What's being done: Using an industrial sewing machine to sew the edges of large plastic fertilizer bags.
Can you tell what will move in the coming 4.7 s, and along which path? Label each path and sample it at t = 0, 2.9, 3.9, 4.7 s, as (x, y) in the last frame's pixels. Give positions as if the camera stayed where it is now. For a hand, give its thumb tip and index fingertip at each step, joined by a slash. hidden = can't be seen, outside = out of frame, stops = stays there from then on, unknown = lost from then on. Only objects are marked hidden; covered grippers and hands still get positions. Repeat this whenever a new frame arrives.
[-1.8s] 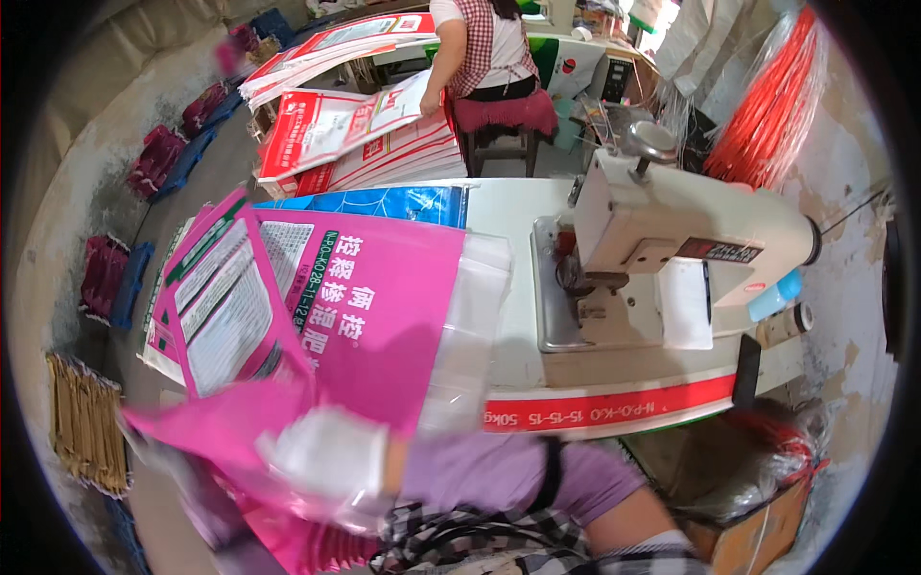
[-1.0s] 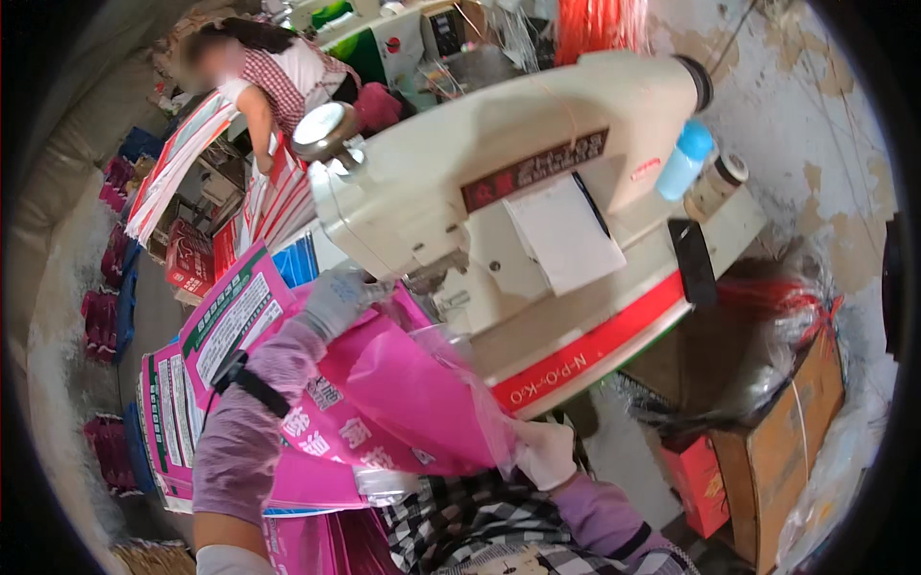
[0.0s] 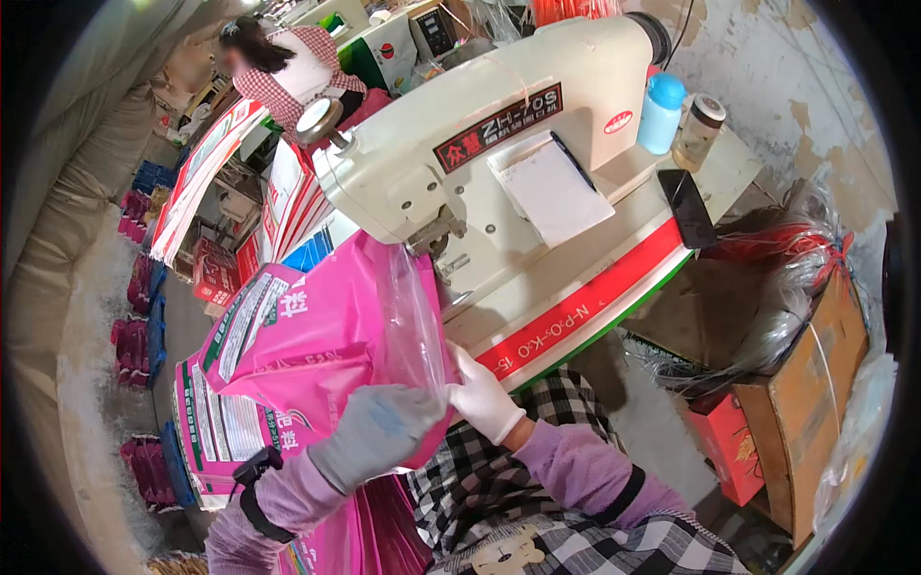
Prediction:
pink fertilizer bag: (328, 333) (292, 308) (292, 570) (293, 519)
left hand: (426, 417)/(430, 411) (235, 418)/(236, 411) outside (411, 564)/(410, 560)
right hand: (443, 371)/(438, 335) (372, 398)/(387, 390) (365, 480)/(352, 471) (466, 475)/(476, 472)

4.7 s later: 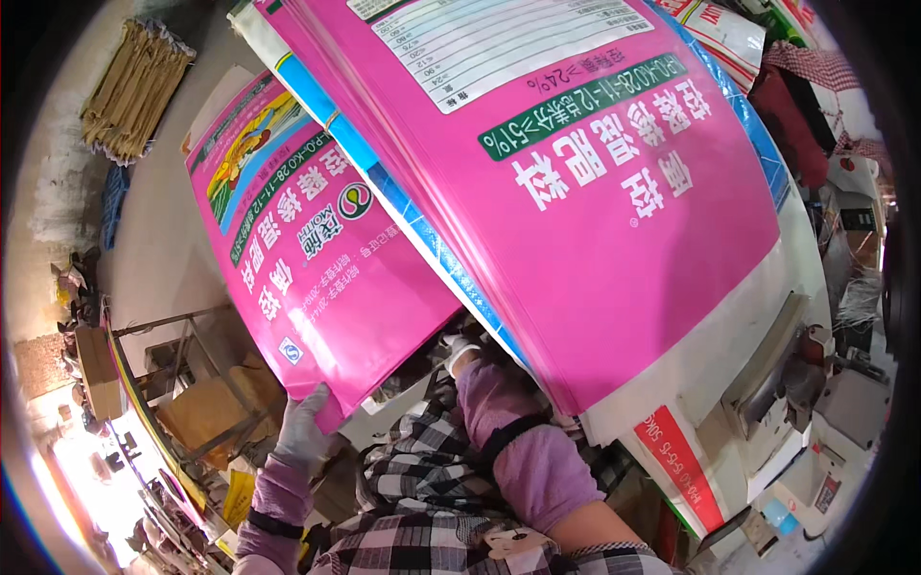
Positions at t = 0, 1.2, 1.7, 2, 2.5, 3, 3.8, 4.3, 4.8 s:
pink fertilizer bag: (309, 244) (234, 206) stops
pink fertilizer bag: (561, 129) (561, 129) (530, 105) (463, 75) (488, 48) (472, 57) (529, 60) (442, 94) (481, 112)
dark plywood board with lettering: hidden (349, 314) (315, 336) stops
left hand: (326, 390)/(323, 372) (321, 379)/(303, 352) (626, 373)/(638, 354) (631, 315)/(626, 309) (681, 320)/(684, 299) (671, 341)/(683, 308) (662, 320)/(655, 300) (443, 395)/(431, 392) (386, 366)/(382, 347)
right hand: (433, 334)/(438, 340) (422, 334)/(415, 328) (443, 420)/(443, 402) (661, 404)/(659, 387) (635, 332)/(659, 299) (638, 337)/(659, 305) (659, 339)/(653, 326) (526, 291)/(538, 276) (700, 307)/(711, 290)

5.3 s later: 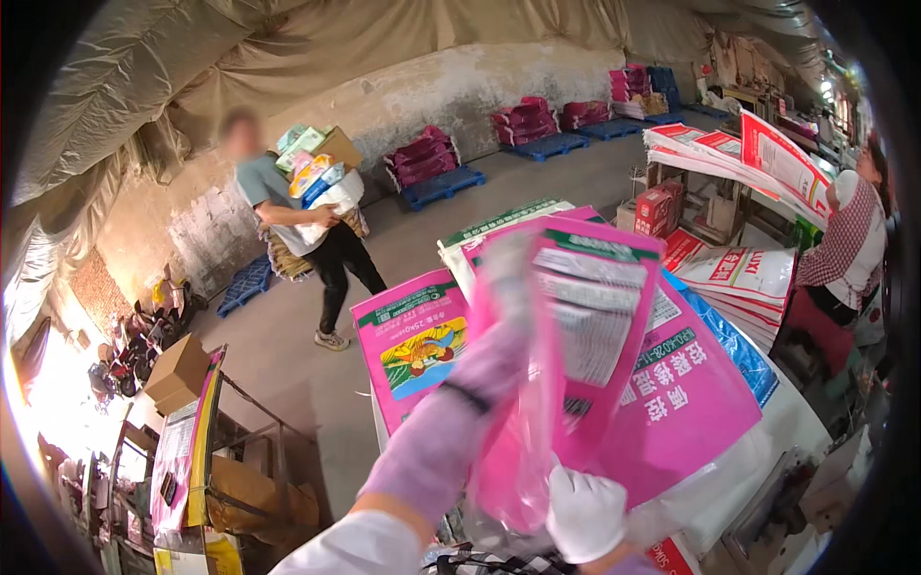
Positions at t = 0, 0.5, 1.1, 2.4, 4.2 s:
pink fertilizer bag: (554, 359) (740, 483) (764, 505) (774, 534) (754, 515)
left hand: (534, 276)/(534, 261) (769, 472)/(771, 466) (762, 502)/(767, 493) outside outside
right hand: (552, 491)/(560, 484) outside outside outside/(708, 566) (727, 518)/(724, 522)

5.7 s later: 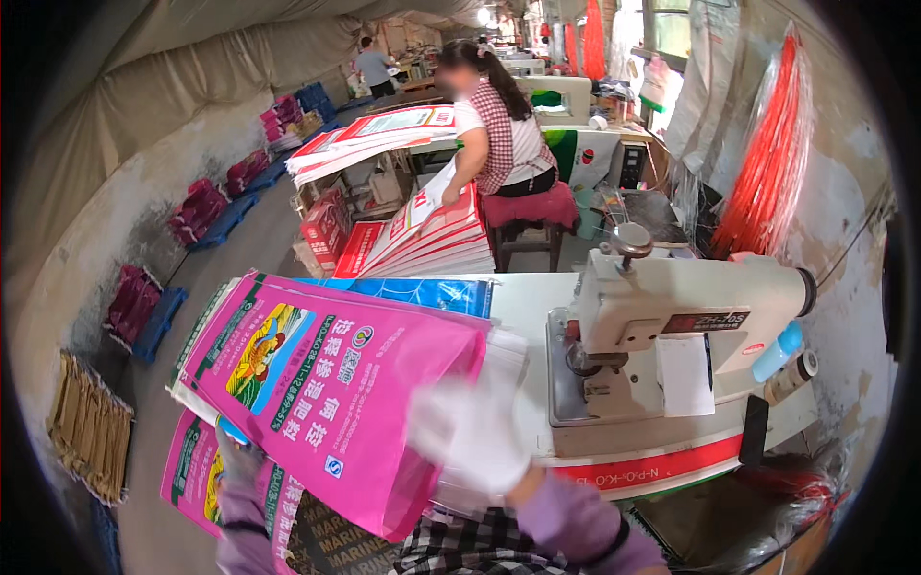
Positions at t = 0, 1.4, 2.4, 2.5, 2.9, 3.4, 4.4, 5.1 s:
pink fertilizer bag: (328, 388) (269, 495) (254, 504) stops
pink fertilizer bag: (327, 388) (327, 388) (338, 378) (338, 380) (345, 375) (332, 382) (315, 396) (274, 427)
left hand: (222, 420)/(242, 419) (338, 550)/(325, 541) (460, 463)/(467, 457) (458, 462)/(466, 453) (408, 427)/(416, 425) (413, 482)/(398, 468) (346, 528)/(341, 515) (215, 459)/(206, 441)
right hand: (411, 439)/(423, 407) (423, 537)/(415, 535) (463, 445)/(461, 451) (460, 441)/(457, 451) (492, 430)/(505, 432) (427, 468)/(430, 466) (499, 391)/(508, 377) (380, 488)/(377, 480)

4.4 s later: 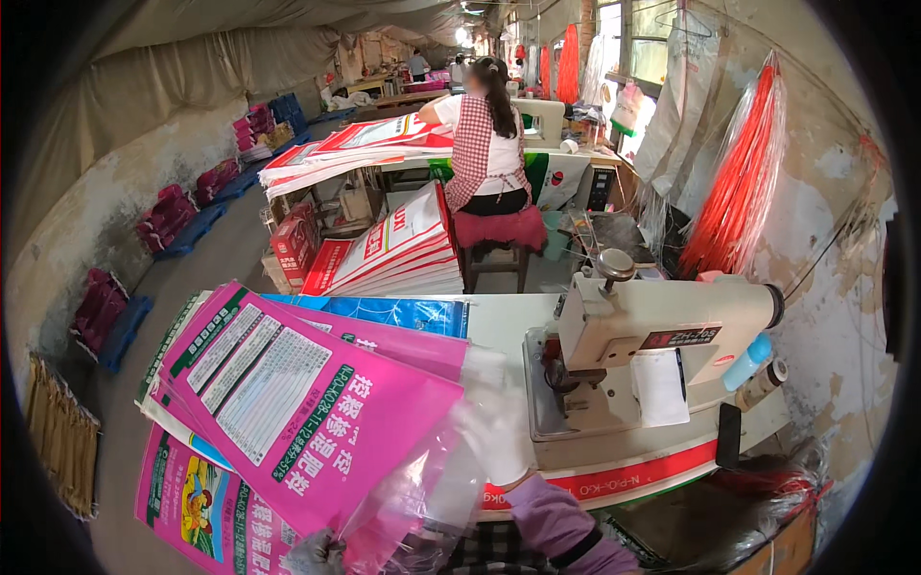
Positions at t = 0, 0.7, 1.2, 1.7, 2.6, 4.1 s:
pink fertilizer bag: (309, 417) (255, 447) (464, 437) (478, 414) (482, 404) (490, 395)
left hand: (339, 546)/(334, 534) (202, 481)/(190, 462) (521, 365)/(527, 362) (529, 376)/(527, 374) (533, 513)/(532, 502) (564, 515)/(577, 481)
right hand: (482, 407)/(490, 395) (374, 505)/(370, 498) (571, 515)/(569, 501) (550, 510)/(555, 485) (541, 452)/(539, 436) (522, 430)/(532, 400)

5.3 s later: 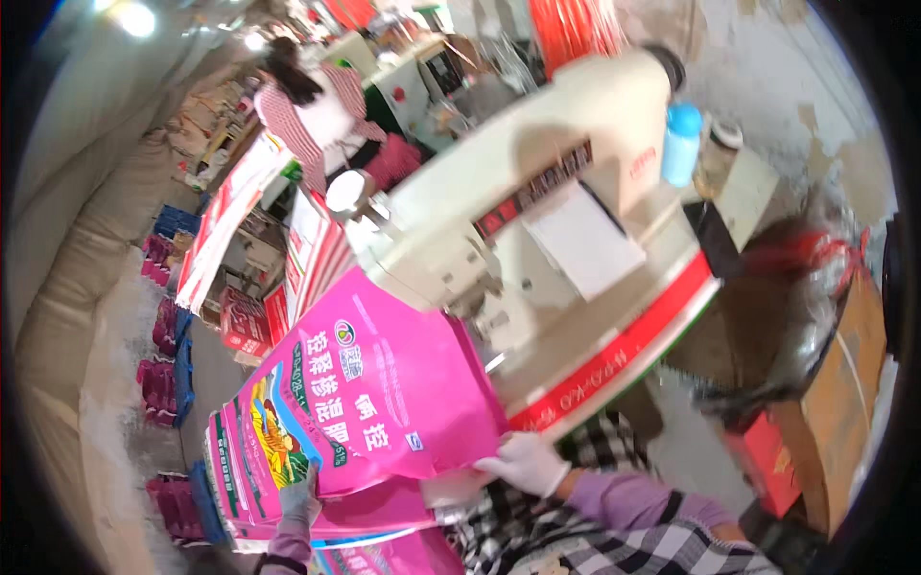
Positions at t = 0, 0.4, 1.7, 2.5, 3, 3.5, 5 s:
pink fertilizer bag: (360, 395) (316, 432) outside outside stops
pink fertilizer bag: (367, 510) (367, 510) (367, 510) (308, 449) (304, 450) (312, 448) (311, 513)
left hand: (311, 495)/(311, 464) (299, 486)/(296, 484) (425, 543)/(387, 543) (388, 457)/(392, 456) (338, 478)/(339, 472) (392, 486)/(388, 482) outside
right hand: (477, 466)/(483, 451) (387, 446)/(408, 432) (458, 547)/(447, 543) (407, 475)/(416, 467) (422, 434)/(427, 445) (390, 499)/(387, 491) (349, 531)/(344, 524)

